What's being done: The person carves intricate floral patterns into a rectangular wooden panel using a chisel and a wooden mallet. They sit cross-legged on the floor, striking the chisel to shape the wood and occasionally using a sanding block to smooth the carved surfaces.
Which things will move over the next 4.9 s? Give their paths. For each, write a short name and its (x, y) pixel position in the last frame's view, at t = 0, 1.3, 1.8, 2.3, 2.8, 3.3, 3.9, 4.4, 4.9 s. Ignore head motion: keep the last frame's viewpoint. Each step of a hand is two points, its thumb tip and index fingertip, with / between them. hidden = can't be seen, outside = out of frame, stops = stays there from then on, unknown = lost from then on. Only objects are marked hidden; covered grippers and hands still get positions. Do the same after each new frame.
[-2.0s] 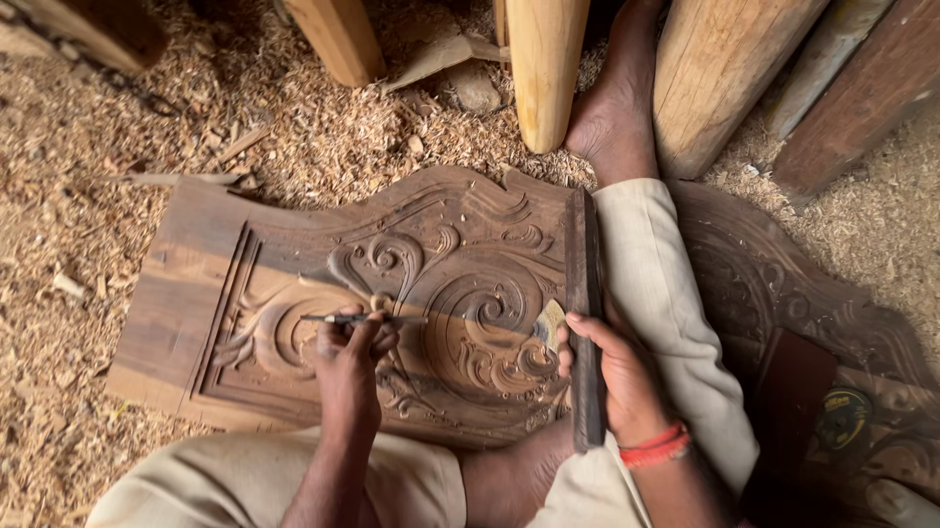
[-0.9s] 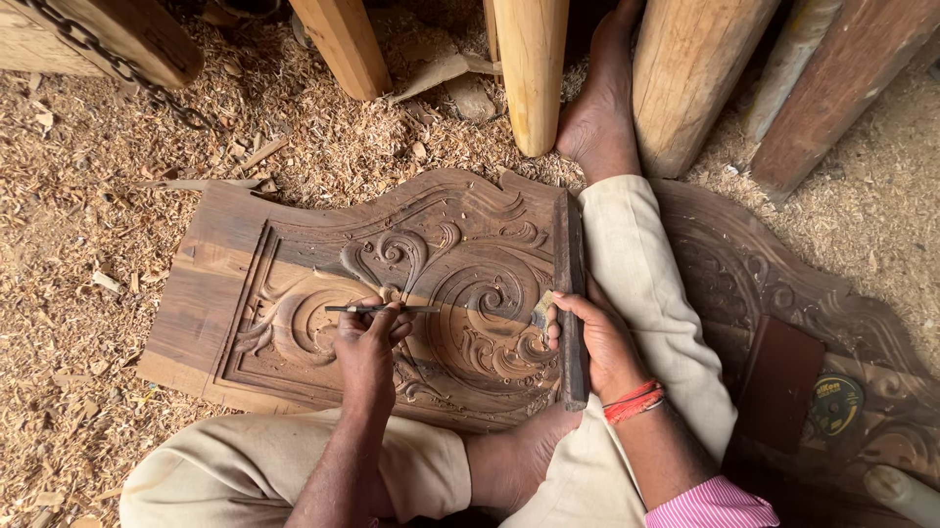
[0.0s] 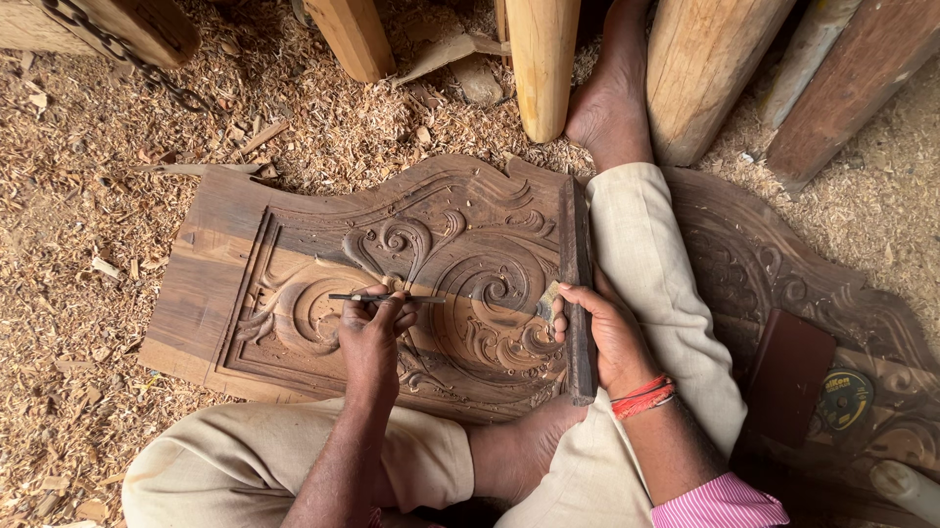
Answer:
thin metal chisel: (383, 298) (364, 292) (367, 297) (371, 313) (390, 313) (404, 314) (402, 316) (407, 314) (411, 317)
dark wooden mallet stick: (577, 290) (570, 292) (568, 294) (567, 293) (405, 388) (358, 405) (372, 377) (395, 355) (400, 364)
left hand: (394, 294)/(384, 289) (381, 293)/(375, 278) (384, 291)/(373, 290) (384, 300)/(383, 293) (395, 299)/(401, 285) (412, 300)/(417, 288) (406, 303)/(409, 286) (416, 304)/(420, 285) (419, 306)/(422, 285)
right hand: (566, 289)/(561, 266) (556, 291)/(556, 278) (548, 297)/(555, 260) (543, 300)/(553, 264) (418, 441)/(410, 373) (411, 419)/(372, 387) (423, 393)/(373, 372) (428, 374)/(388, 341) (432, 372)/(388, 353)

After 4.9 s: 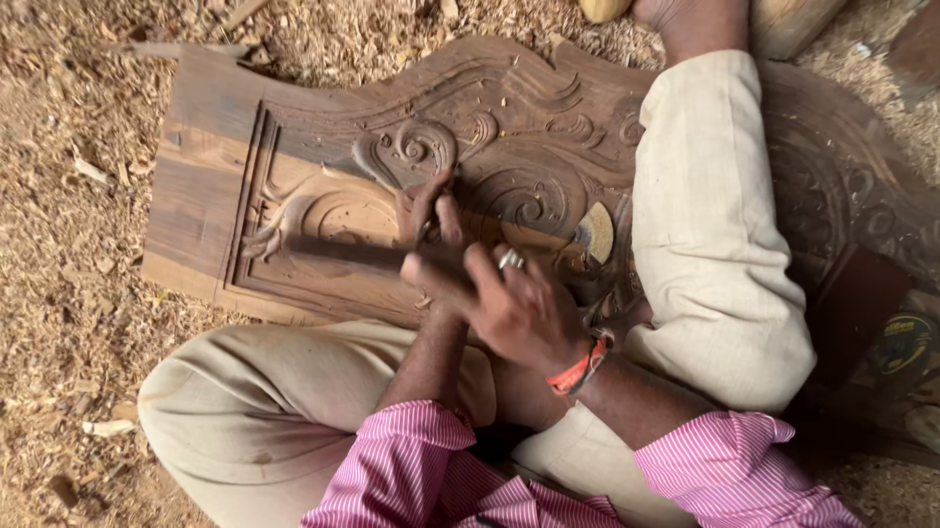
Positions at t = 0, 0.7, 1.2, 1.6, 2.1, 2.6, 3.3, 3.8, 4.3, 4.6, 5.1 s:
thin metal chisel: (433, 210) (432, 208) (432, 200) (423, 205) (427, 199) (445, 102) (520, 116) (517, 120) (524, 112) stops
dark wooden mallet stick: (426, 271) (430, 261) (439, 259) (414, 290) (424, 263) (619, 124) (633, 126) (632, 127) (654, 127) (661, 124) (626, 125)
left hand: (442, 196)/(444, 170) (436, 190)/(433, 168) (438, 181)/(431, 161) (427, 187)/(421, 170) (433, 184)/(418, 165) (445, 98)/(421, 52) (513, 111)/(533, 101) (513, 113)/(531, 104) (516, 120)/(526, 107) (523, 120)/(526, 115) (521, 130)/(528, 118)
right hand: (463, 277)/(411, 260) (468, 284)/(426, 254) (482, 300)/(426, 247) (459, 311)/(397, 291) (459, 298)/(408, 266) (588, 186)/(605, 129) (593, 144)/(661, 74) (598, 160)/(658, 93) (615, 147)/(688, 78) (620, 144)/(700, 75) (602, 154)/(660, 81)

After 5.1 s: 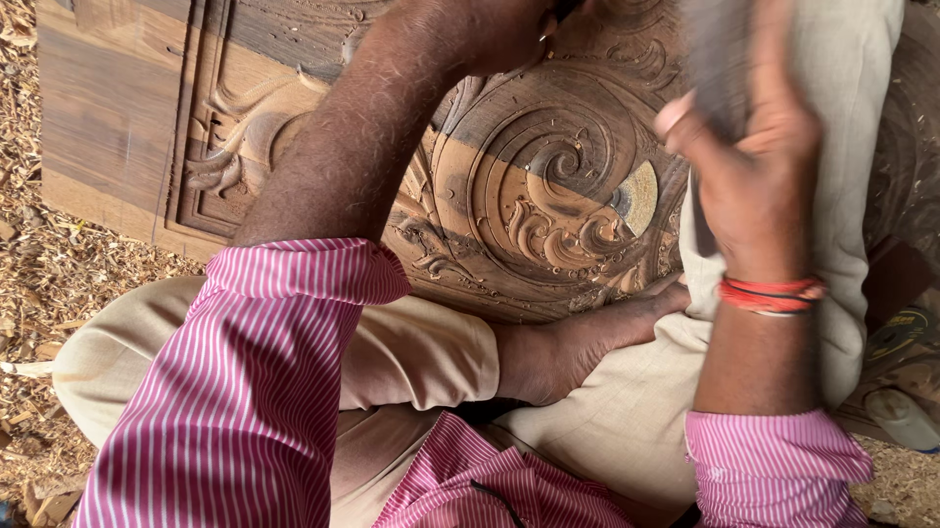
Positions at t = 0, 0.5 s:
thin metal chisel: (558, 18) outside
dark wooden mallet stick: (720, 66) (674, 84)
left hand: (549, 38)/(559, 18) (459, 21)/(464, 1)
right hand: (679, 105)/(784, 3) (643, 144)/(704, 29)

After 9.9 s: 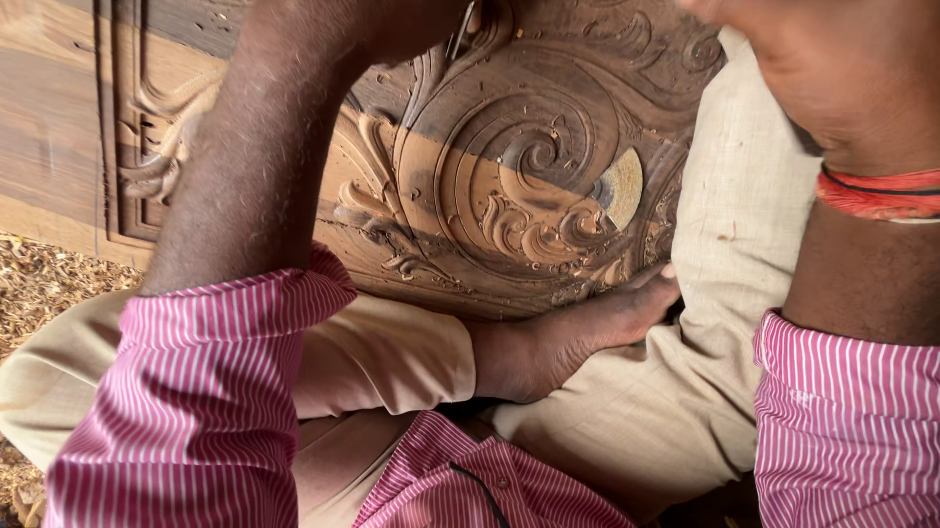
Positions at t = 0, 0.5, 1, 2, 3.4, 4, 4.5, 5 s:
thin metal chisel: hidden hidden (461, 19) (313, 201) (246, 95) outside hidden hidden
dark wooden mallet stick: hidden outside outside (616, 145) (607, 133) (627, 99) outside outside
right hand: (705, 27)/(713, 5) (701, 22)/outside (703, 24)/outside (571, 187)/(589, 131) (562, 170)/(606, 108) (580, 152)/(614, 103) (535, 60)/outside outside

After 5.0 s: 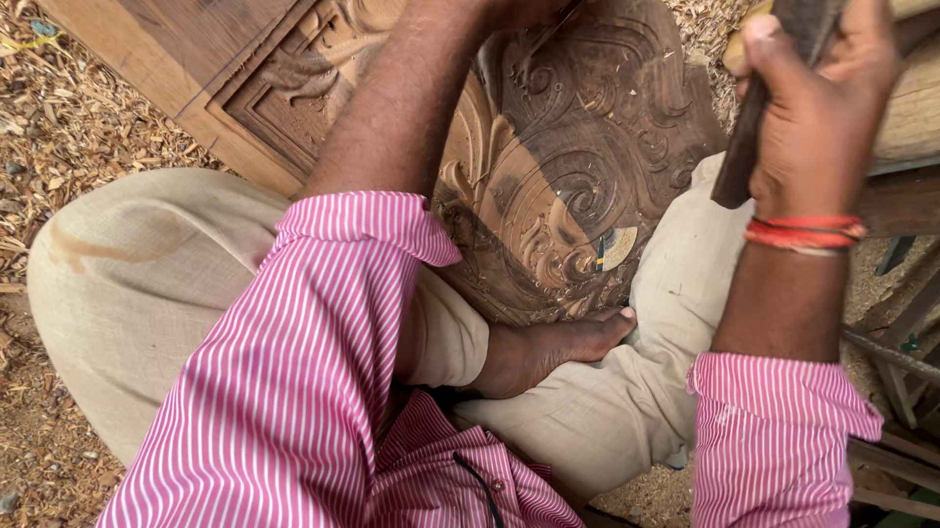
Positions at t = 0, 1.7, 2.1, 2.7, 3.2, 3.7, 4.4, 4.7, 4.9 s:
dark wooden mallet stick: (793, 44) (778, 16) (735, 27) (758, 20) (748, 13) (727, 18) (685, 5) (659, 10) (649, 14)
right hand: (704, 67)/outside (711, 52)/outside (702, 61)/outside (692, 44)/outside (700, 44)/(764, 38) (702, 60)/(757, 2) (701, 71)/(713, 18) (677, 78)/(694, 26) (666, 54)/(674, 15)

